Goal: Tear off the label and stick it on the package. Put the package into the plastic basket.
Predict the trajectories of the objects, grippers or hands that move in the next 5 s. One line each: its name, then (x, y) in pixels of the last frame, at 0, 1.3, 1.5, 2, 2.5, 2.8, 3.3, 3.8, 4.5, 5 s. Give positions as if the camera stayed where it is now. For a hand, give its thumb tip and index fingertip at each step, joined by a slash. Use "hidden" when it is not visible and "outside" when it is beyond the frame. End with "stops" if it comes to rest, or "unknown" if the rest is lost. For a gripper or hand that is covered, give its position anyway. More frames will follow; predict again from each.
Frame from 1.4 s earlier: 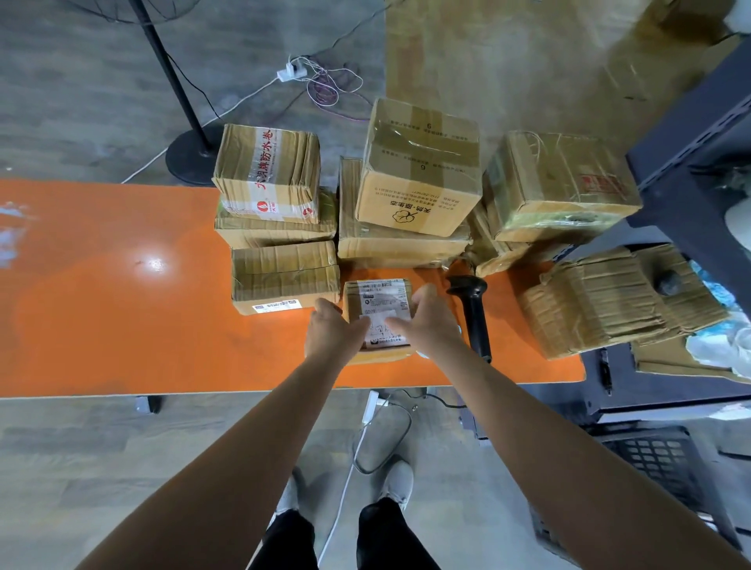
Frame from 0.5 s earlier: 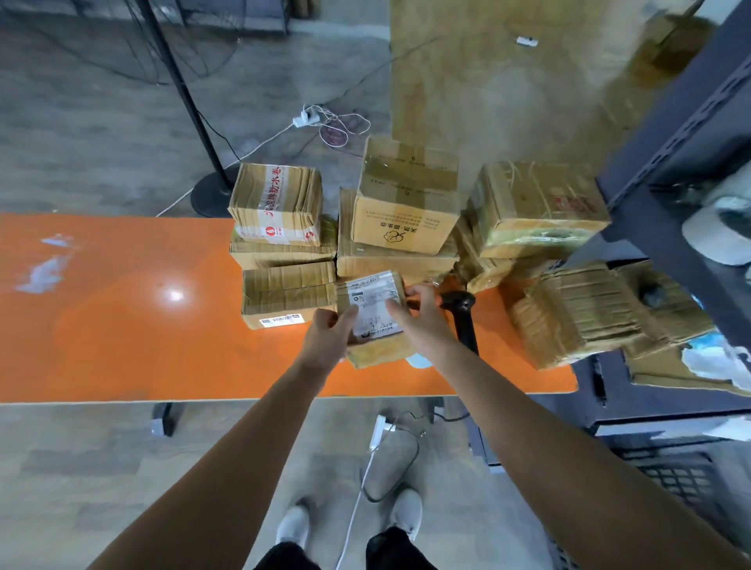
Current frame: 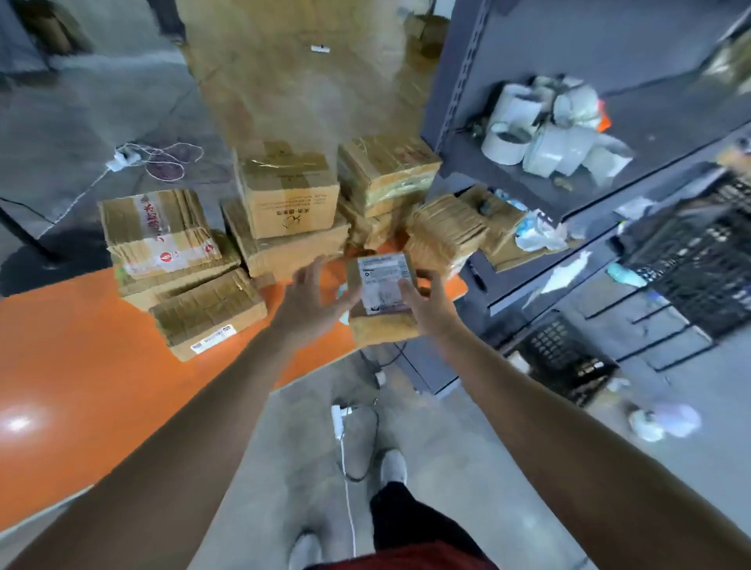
small square cardboard package with white label: (383, 296) outside outside (677, 336) (566, 347) (539, 352) (531, 354) stops
left hand: (360, 287)/(325, 253) outside outside/(720, 369) (678, 344)/(636, 318) (584, 361)/(555, 346) (558, 368)/(533, 355) (552, 371)/(530, 355) (595, 355)/(564, 342) outside/(706, 368) outside/(748, 521)
right hand: (399, 279)/(412, 275) outside outside (687, 324)/(687, 329) (572, 341)/(574, 338) (547, 346)/(547, 344) (540, 365)/(535, 348) (589, 344)/(581, 329) (747, 357)/(713, 321) outside/(721, 408)

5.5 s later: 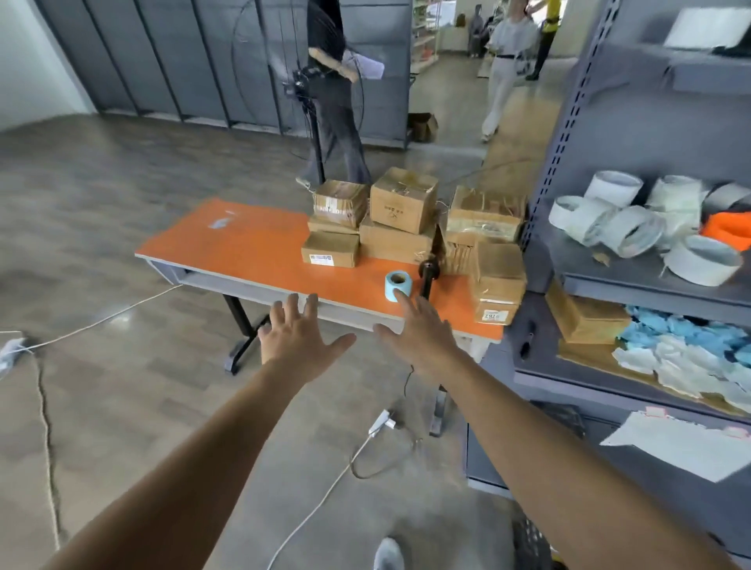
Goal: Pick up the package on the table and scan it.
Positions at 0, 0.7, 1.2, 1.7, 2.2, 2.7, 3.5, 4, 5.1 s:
flat rectangular cardboard package: (331, 249) (331, 249) (330, 245) (330, 245) (343, 263) (353, 264) (347, 265) stops
black barcode scanner: (427, 277) (427, 277) (427, 277) (427, 277) (427, 277) (427, 277) (428, 276) (416, 247) (326, 223)
left hand: (354, 331)/(311, 287) (315, 239)/(290, 221) (310, 255)/(309, 238) (312, 241)/(311, 229) (324, 241)/(322, 243) (341, 253)/(332, 240) (393, 269)/(383, 243) (366, 263)/(358, 236) (307, 256)/(312, 222)
right hand: (376, 322)/(396, 289) (337, 241)/(355, 228) (334, 252)/(351, 245) (348, 232)/(353, 237) (357, 242)/(371, 244) (370, 251)/(382, 249) (426, 277)/(432, 288) (413, 245)/(418, 256) (330, 219)/(328, 235)

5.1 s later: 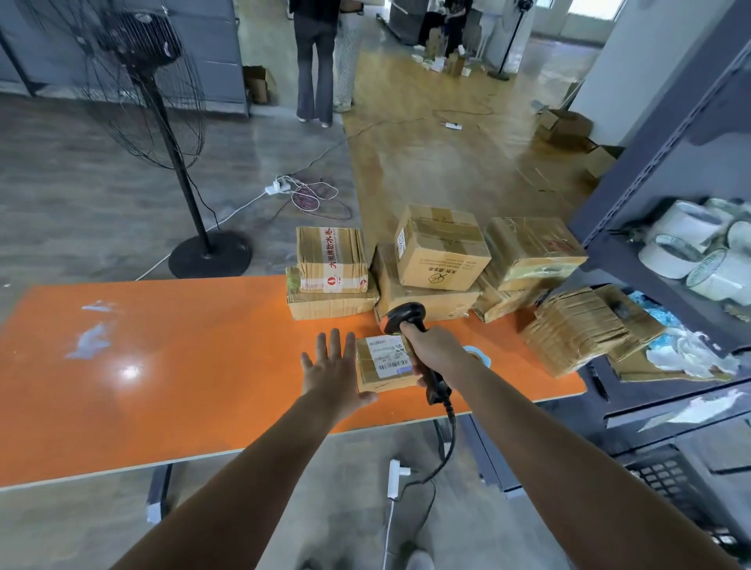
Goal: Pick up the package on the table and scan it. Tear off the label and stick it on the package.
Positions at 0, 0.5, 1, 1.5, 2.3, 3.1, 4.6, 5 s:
black barcode scanner: (421, 347) (466, 344) (504, 344) (497, 349) (501, 340) stops
blue label roll: (476, 357) (476, 357) (476, 357) (476, 357) (462, 351) (442, 327) (459, 347) (463, 360)
small white sticker label: hidden hidden hidden hidden hidden (442, 324) (459, 344) (461, 352)
left hand: (377, 394)/(348, 328) (413, 386)/(383, 325) (473, 379)/(439, 328) (484, 385)/(449, 336) (450, 349)/(451, 367) (441, 339)/(440, 327) (443, 334)/(451, 338) (439, 346)/(445, 347)
right hand: (403, 327)/(407, 352) (449, 327)/(455, 349) (495, 349)/(501, 354) (498, 347)/(492, 342) (469, 352)/(481, 344) (459, 322)/(453, 303) (474, 329)/(472, 324) (475, 349)/(479, 344)

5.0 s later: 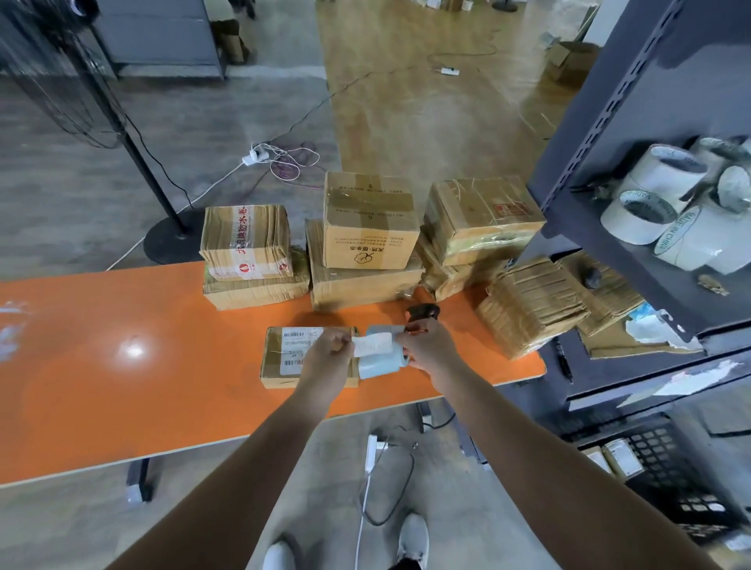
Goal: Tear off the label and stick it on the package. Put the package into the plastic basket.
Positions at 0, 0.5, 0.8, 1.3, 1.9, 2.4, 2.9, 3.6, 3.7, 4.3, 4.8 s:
flat rectangular cardboard package: (309, 356) (309, 356) (309, 356) (309, 356) (309, 356) (309, 356) (309, 356) (299, 335) (311, 333) outside outside
blue label roll: (385, 350) (396, 357) (393, 361) (409, 356) stops
small white sticker label: (372, 344) (364, 360) (348, 365) (324, 375) (335, 343) (337, 341) (338, 341) (322, 312) (336, 312) outside outside
left hand: (347, 339)/(352, 340) (339, 363)/(351, 367) (323, 370)/(334, 371) (305, 378)/(311, 379) (317, 338)/(306, 329) (320, 331)/(313, 330) (326, 336)/(305, 328) (284, 332)/(258, 332) (297, 336)/(269, 331) outside/(466, 472) outside
right hand: (398, 337)/(403, 331) (386, 355)/(394, 345) (384, 338)/(388, 341) (338, 366)/(342, 372) (353, 330)/(356, 337) (351, 325)/(358, 330) (348, 330)/(365, 316) (313, 339)/(332, 302) (327, 336)/(351, 298) outside outside

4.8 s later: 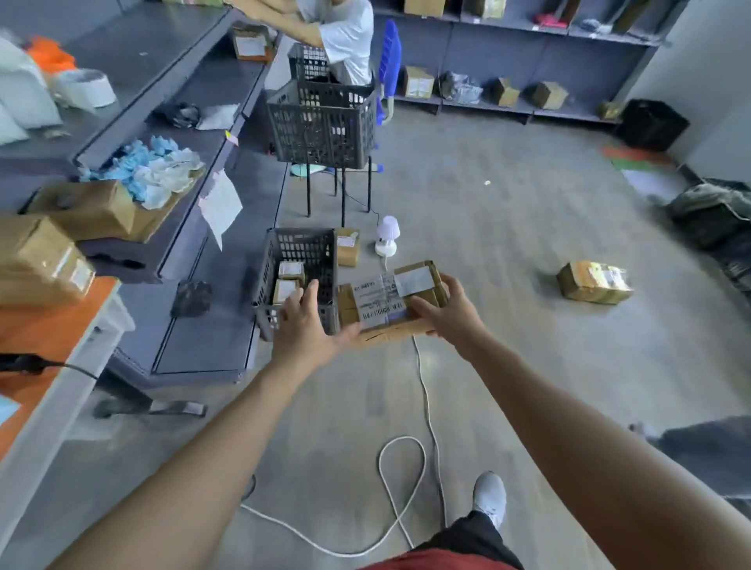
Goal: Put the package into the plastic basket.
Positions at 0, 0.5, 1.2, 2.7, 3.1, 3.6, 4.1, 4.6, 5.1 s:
flat rectangular cardboard package: (393, 303) (549, 248) (457, 159) (306, 285) (307, 302) stops
small white sticker label: (414, 281) (568, 229) (463, 143) (299, 278) (301, 296) stops
left hand: (360, 324)/(310, 279) (531, 260)/(484, 229) (444, 175)/(404, 165) (313, 280)/(289, 291) (317, 295)/(296, 310) (319, 296)/(298, 310) (317, 299)/(297, 312) (318, 259)/(288, 268) (343, 167)/(310, 173)
right hand: (409, 300)/(431, 277) (569, 242)/(579, 227) (465, 155)/(466, 143) (304, 286)/(299, 281) (305, 303)/(298, 295) (312, 300)/(310, 299) (303, 300)/(297, 299) (301, 258)/(291, 254) (327, 153)/(303, 147)

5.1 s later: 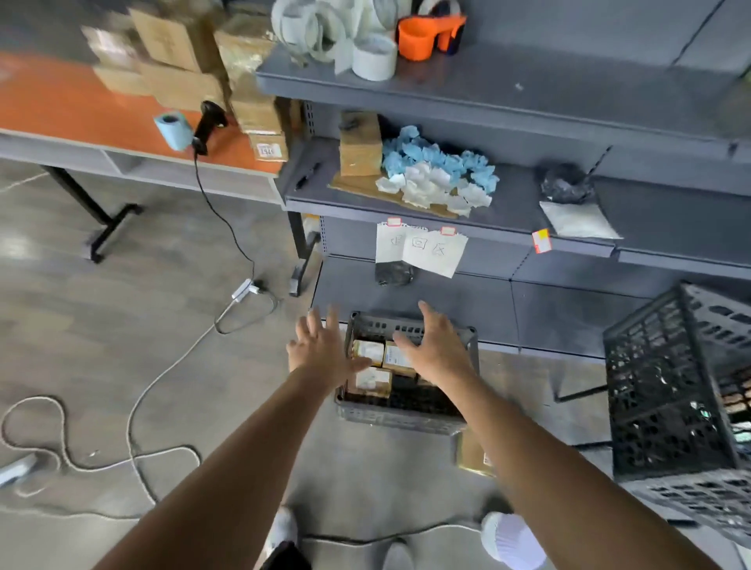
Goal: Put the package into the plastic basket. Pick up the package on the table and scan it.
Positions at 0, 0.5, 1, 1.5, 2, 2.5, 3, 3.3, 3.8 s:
worn taped cardboard package: (258, 106) (258, 106) (258, 106) (258, 106) (258, 106) (258, 106) (252, 92) (227, 85) (180, 71)
left hand: (371, 361)/(329, 298) (82, 299)/(3, 230) outside (69, 107)/(28, 61) (151, 73)/(145, 40) (195, 82)/(209, 58) (207, 88)/(225, 58) (189, 76)/(204, 44) (131, 42)/(146, 21)
right hand: (395, 332)/(421, 300) (140, 262)/(173, 203) outside/(32, 146) (95, 96)/(124, 68) (179, 67)/(209, 52) (221, 88)/(254, 69) (225, 85)/(254, 82) (216, 51)/(225, 63) (168, 15)/(196, 51)

